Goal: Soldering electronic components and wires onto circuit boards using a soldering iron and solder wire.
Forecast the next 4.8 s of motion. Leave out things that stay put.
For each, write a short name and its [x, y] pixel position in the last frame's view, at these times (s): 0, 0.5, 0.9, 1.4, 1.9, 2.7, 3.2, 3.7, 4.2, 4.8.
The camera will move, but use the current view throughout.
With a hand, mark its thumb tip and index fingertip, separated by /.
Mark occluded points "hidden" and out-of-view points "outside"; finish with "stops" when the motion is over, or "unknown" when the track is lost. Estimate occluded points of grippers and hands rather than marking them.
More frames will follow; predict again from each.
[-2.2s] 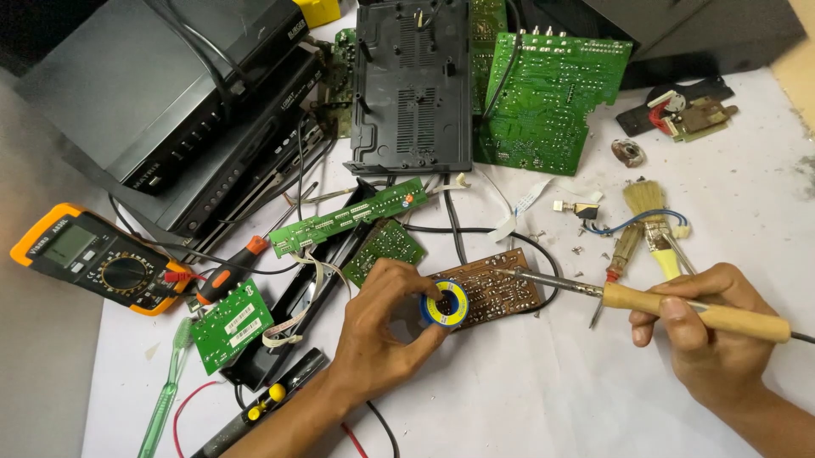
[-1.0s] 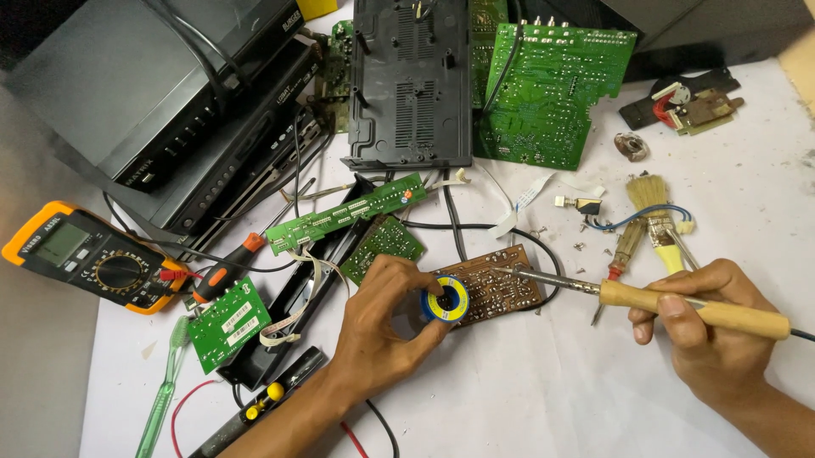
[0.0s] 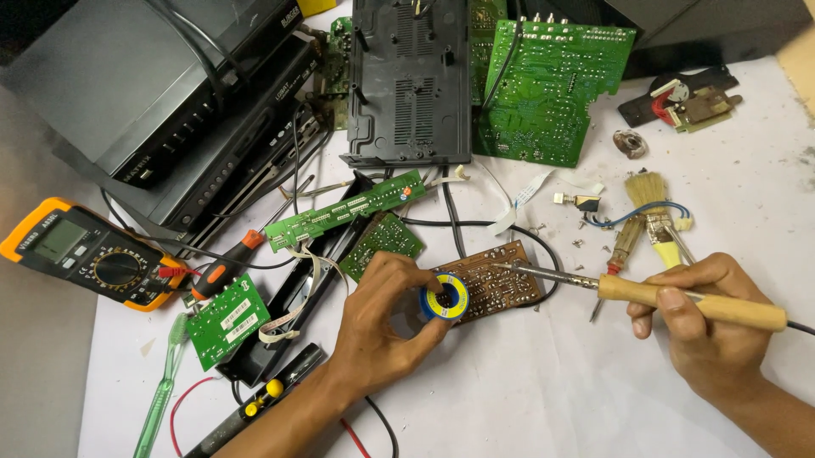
right hand: [667, 285]/[667, 288] [669, 283]/[668, 287] [668, 284]/[667, 286] [676, 283]/[672, 284] [657, 290]/[654, 290] stops

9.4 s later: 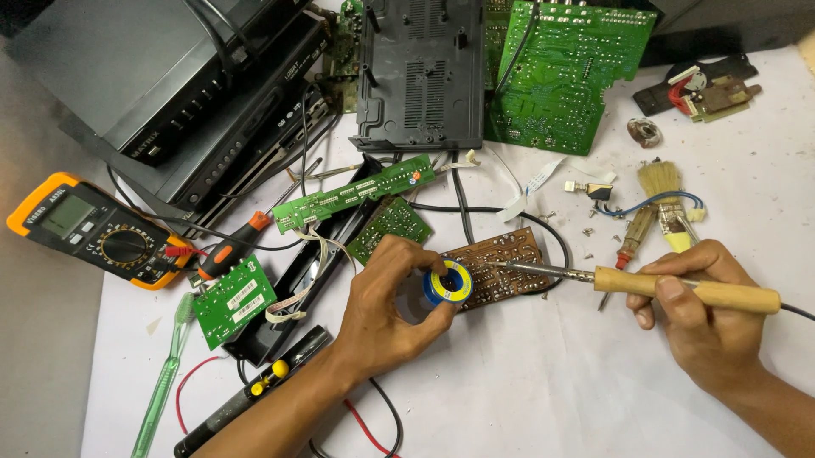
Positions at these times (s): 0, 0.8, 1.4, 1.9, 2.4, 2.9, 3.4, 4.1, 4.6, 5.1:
wooden-handled soldering iron: [634, 284] [634, 284] [635, 284] [636, 283] [639, 284] [639, 283] [640, 284] [636, 283] [636, 283] [669, 274]
right hand: [665, 275]/[659, 277] [666, 275]/[662, 276] [665, 275]/[662, 276] [667, 275]/[662, 276] [669, 277]/[662, 276] [671, 276]/[664, 275] [672, 276]/[665, 277] [667, 275]/[663, 276] [668, 275]/[663, 276] [711, 264]/[699, 266]

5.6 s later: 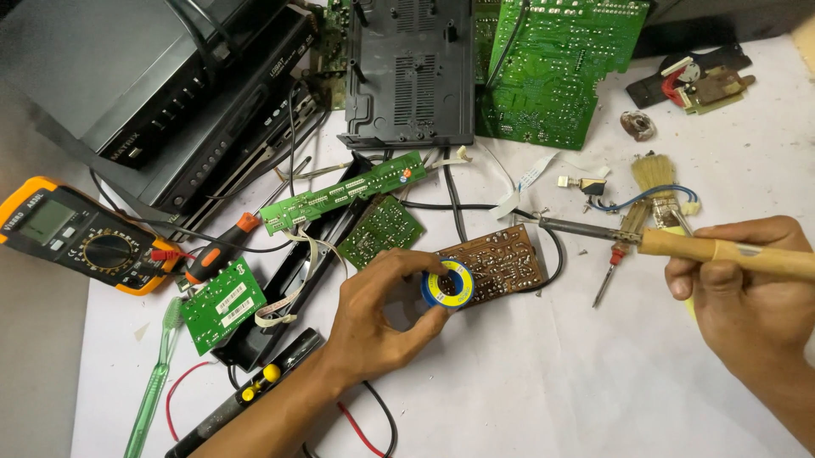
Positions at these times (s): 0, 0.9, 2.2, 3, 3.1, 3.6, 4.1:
wooden-handled soldering iron: [690, 248] [715, 268] [690, 263] stops
blue and yellow solder wire spool: [448, 285] [465, 301] [461, 290] stops
left hand: [447, 304]/[441, 274] [457, 316]/[464, 293] [458, 303]/[454, 278] stops
right hand: [717, 262]/[711, 237] [752, 255]/[742, 256] [721, 245]/[719, 252] [721, 245]/[719, 252] [721, 247]/[717, 252] [723, 243]/[719, 254] [716, 245]/[717, 252]

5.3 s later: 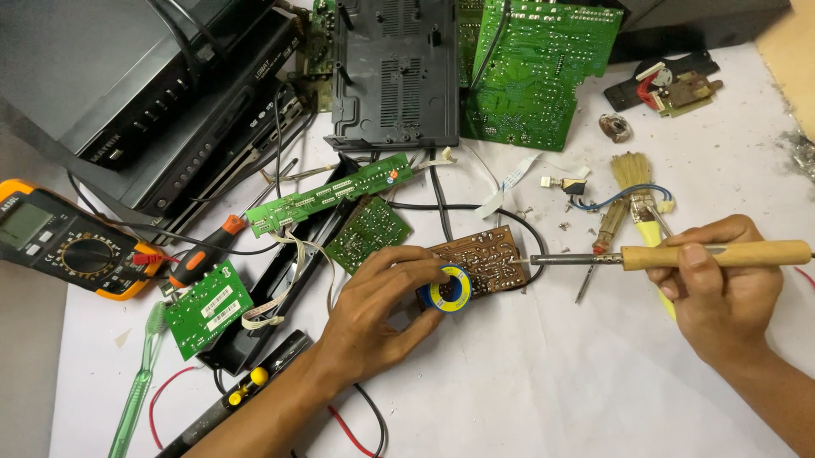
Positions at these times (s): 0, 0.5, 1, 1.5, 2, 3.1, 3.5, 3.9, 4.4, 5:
blue and yellow solder wire spool: [447, 289] [447, 288] [448, 288] [448, 289] [448, 272] [484, 285] stops
left hand: [445, 303]/[441, 278] [446, 304]/[441, 279] [446, 303]/[442, 277] [444, 302]/[443, 278] [440, 287]/[439, 265] [484, 299]/[478, 279] stops

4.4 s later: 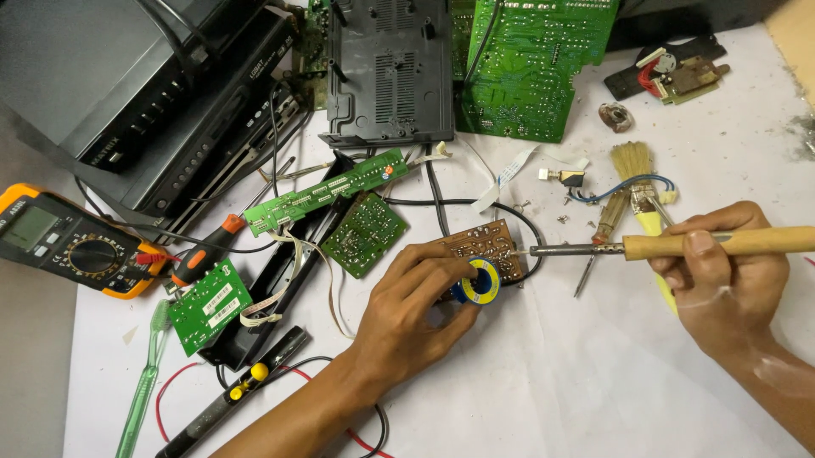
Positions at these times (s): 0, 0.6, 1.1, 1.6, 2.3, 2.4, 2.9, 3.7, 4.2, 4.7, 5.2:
blue and yellow solder wire spool: [478, 281] [473, 282] [474, 283] [475, 283] [479, 272] [479, 272] [480, 273] [479, 274] [481, 281] [495, 352] [487, 348]
left hand: [477, 295]/[471, 275] [474, 296]/[467, 274] [475, 297]/[467, 273] [476, 298]/[467, 271] [479, 286]/[471, 263] [476, 286]/[471, 263] [477, 287]/[471, 262] [475, 288]/[470, 264] [482, 298]/[475, 273] [495, 389]/[499, 342] [467, 304]/[451, 259]

